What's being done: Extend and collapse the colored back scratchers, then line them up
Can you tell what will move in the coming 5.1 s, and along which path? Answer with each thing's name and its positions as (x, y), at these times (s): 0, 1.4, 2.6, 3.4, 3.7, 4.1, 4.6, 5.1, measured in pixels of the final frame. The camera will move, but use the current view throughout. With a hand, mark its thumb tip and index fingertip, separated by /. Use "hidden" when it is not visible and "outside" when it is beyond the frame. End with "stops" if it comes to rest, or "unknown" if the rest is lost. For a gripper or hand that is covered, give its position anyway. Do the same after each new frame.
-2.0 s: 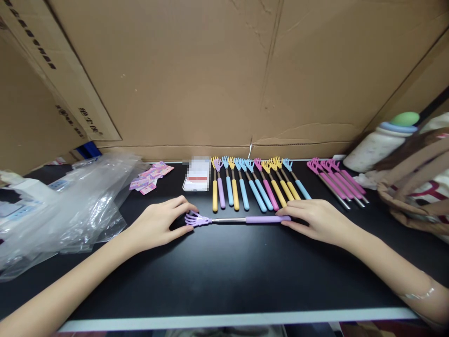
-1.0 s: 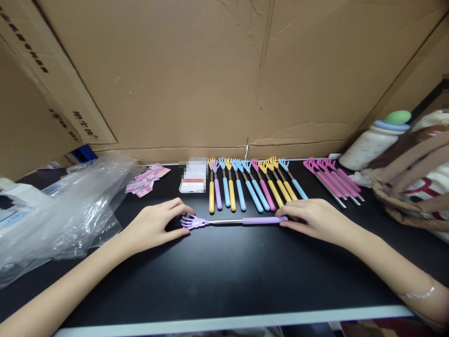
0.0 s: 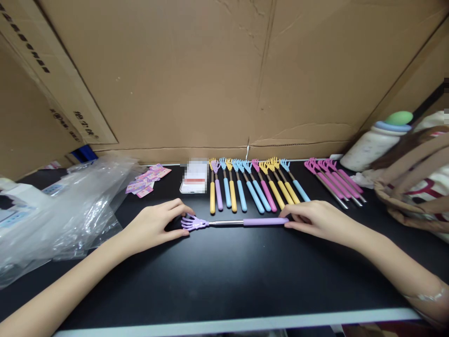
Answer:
purple back scratcher: (239, 223) (239, 223) (302, 161) (315, 174) (320, 179) (325, 184) (310, 184) (310, 184)
left hand: (188, 231)/(192, 216) (188, 230)/(192, 216) (183, 220)/(188, 216) (181, 217)/(189, 216) stops
right hand: (286, 224)/(284, 221) (287, 222)/(284, 220) (315, 179)/(317, 177) unknown

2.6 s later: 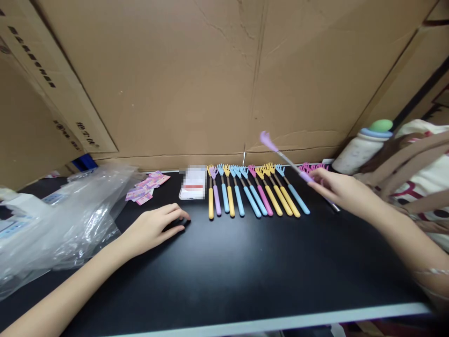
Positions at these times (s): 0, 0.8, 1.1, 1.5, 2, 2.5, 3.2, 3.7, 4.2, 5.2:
purple back scratcher: (295, 167) (306, 178) (311, 183) (316, 188) (303, 188) stops
pink scratcher claw with metal shaft: hidden hidden hidden hidden hidden hidden hidden (324, 185) (238, 205) (219, 236)
pink scratcher handle sleeve: hidden hidden hidden hidden hidden hidden hidden (329, 182) (257, 211) (249, 225)
left hand: (183, 226)/(187, 221) (180, 223)/(188, 222) (180, 223)/(187, 223) (180, 223)/(187, 222) (180, 223)/(186, 223) (180, 223)/(187, 222) (180, 224)/(186, 223) (179, 223)/(185, 223) (179, 222)/(185, 223) (187, 234)/(195, 229)

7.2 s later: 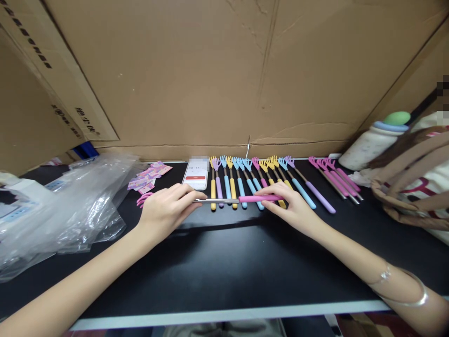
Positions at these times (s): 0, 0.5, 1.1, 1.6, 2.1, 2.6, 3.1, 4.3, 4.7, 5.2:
pink scratcher claw with metal shaft: (198, 200) (198, 200) (198, 201) (197, 202) (197, 206) (201, 210) (203, 198) (208, 187) stops
pink scratcher handle sleeve: (262, 198) (262, 200) (261, 200) (261, 201) (263, 206) (265, 216) (269, 202) (276, 187) (278, 189) (273, 191)
left hand: (200, 201)/(201, 197) (200, 201)/(201, 197) (201, 203)/(201, 200) (200, 204)/(202, 200) (200, 206)/(202, 203) (202, 211)/(204, 207) (190, 190)/(192, 183) (181, 177)/(179, 184) (178, 181)/(178, 183) (184, 182)/(182, 186)
right hand: (262, 202)/(255, 196) (261, 202)/(255, 197) (263, 203)/(255, 198) (262, 203)/(255, 199) (263, 207)/(256, 207) (265, 211)/(260, 220) (268, 199)/(265, 206) (280, 180)/(281, 187) (281, 179)/(279, 189) (275, 185)/(277, 191)

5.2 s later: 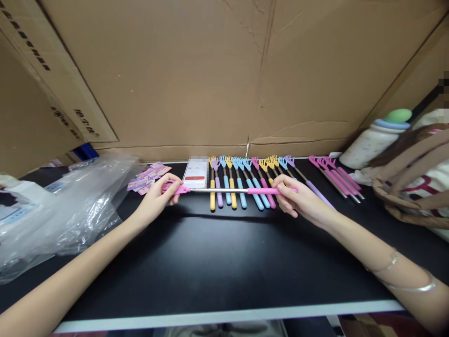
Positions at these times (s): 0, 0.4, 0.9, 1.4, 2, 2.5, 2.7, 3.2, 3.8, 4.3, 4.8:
pink scratcher claw with metal shaft: (207, 190) (206, 191) (207, 190) (207, 194) (211, 197) (217, 197) (211, 193) stops
left hand: (183, 182)/(181, 187) (183, 182)/(180, 187) (180, 181)/(177, 184) (179, 186)/(177, 188) (185, 189)/(183, 192) (194, 195)/(191, 195) (188, 188)/(185, 188) (186, 186)/(185, 187) (184, 184)/(186, 189) (187, 187)/(185, 189) (188, 190)/(185, 189)
right hand: (275, 185)/(277, 191) (271, 196)/(270, 194) (271, 193)/(272, 193) (275, 189)/(278, 200) (271, 197)/(270, 200) (273, 187)/(280, 193) (275, 186)/(276, 190) (279, 186)/(278, 188) (280, 188)/(279, 190) (279, 186)/(279, 192) (276, 182)/(276, 193)

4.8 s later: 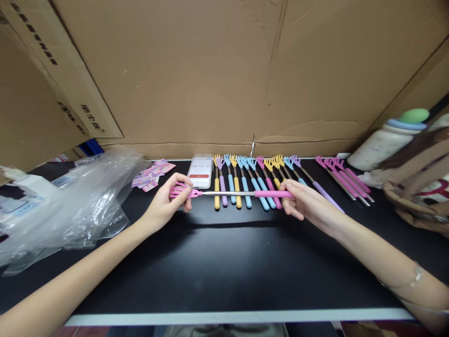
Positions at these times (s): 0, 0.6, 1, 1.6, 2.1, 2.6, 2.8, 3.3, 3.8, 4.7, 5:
pink scratcher claw with metal shaft: (216, 193) (214, 194) (214, 194) (214, 195) (216, 199) (216, 199) (218, 203) (221, 208) stops
pink scratcher handle sleeve: (279, 194) (277, 197) (276, 199) (274, 203) (274, 208) (276, 205) (274, 208) (273, 213) (275, 209) stops
left hand: (193, 188)/(190, 187) (191, 189)/(186, 189) (191, 188)/(186, 188) (193, 189)/(187, 190) (197, 193)/(191, 193) (196, 191)/(189, 193) (198, 194)/(191, 198) (201, 201)/(195, 204) (204, 202)/(199, 200) (206, 208)/(204, 203) (205, 211)/(203, 207)
right hand: (284, 182)/(283, 193) (281, 190)/(284, 201) (278, 195)/(278, 199) (277, 206)/(271, 202) (278, 212)/(269, 208) (278, 206)/(275, 205) (277, 206)/(274, 208) (273, 207)/(269, 213) (270, 204)/(272, 208) (271, 210)/(273, 205) (272, 210)/(274, 205)

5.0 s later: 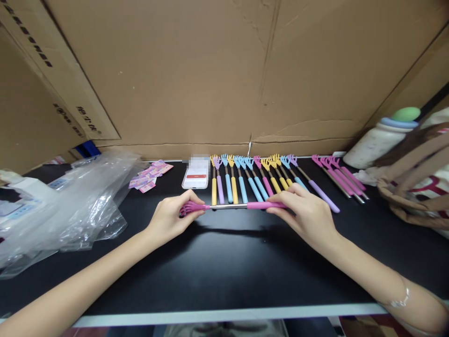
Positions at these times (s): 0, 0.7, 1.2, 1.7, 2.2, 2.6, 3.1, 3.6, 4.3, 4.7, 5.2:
pink scratcher claw with metal shaft: (221, 207) (222, 212) (223, 215) (224, 210) (224, 211) (223, 211) (224, 213) (224, 213) (226, 214) (225, 214) (225, 195)
pink scratcher handle sleeve: (270, 205) (268, 213) (264, 218) (267, 210) (267, 211) (267, 212) (267, 214) (268, 213) (265, 219) (260, 219) (252, 198)
left hand: (202, 211)/(200, 207) (203, 213)/(201, 212) (206, 214)/(204, 214) (207, 213)/(203, 210) (209, 214)/(204, 211) (209, 214)/(203, 212) (209, 215)/(203, 213) (207, 216)/(206, 211) (209, 210)/(209, 209) (213, 212)/(210, 212) (212, 195)/(213, 196)
right hand: (268, 208)/(270, 204) (263, 212)/(265, 215) (260, 215)/(263, 227) (260, 211)/(264, 214) (261, 213)/(266, 215) (258, 215)/(265, 214) (255, 215)/(264, 217) (261, 215)/(262, 213) (256, 220)/(250, 217) (254, 220)/(248, 217) (248, 199)/(252, 202)

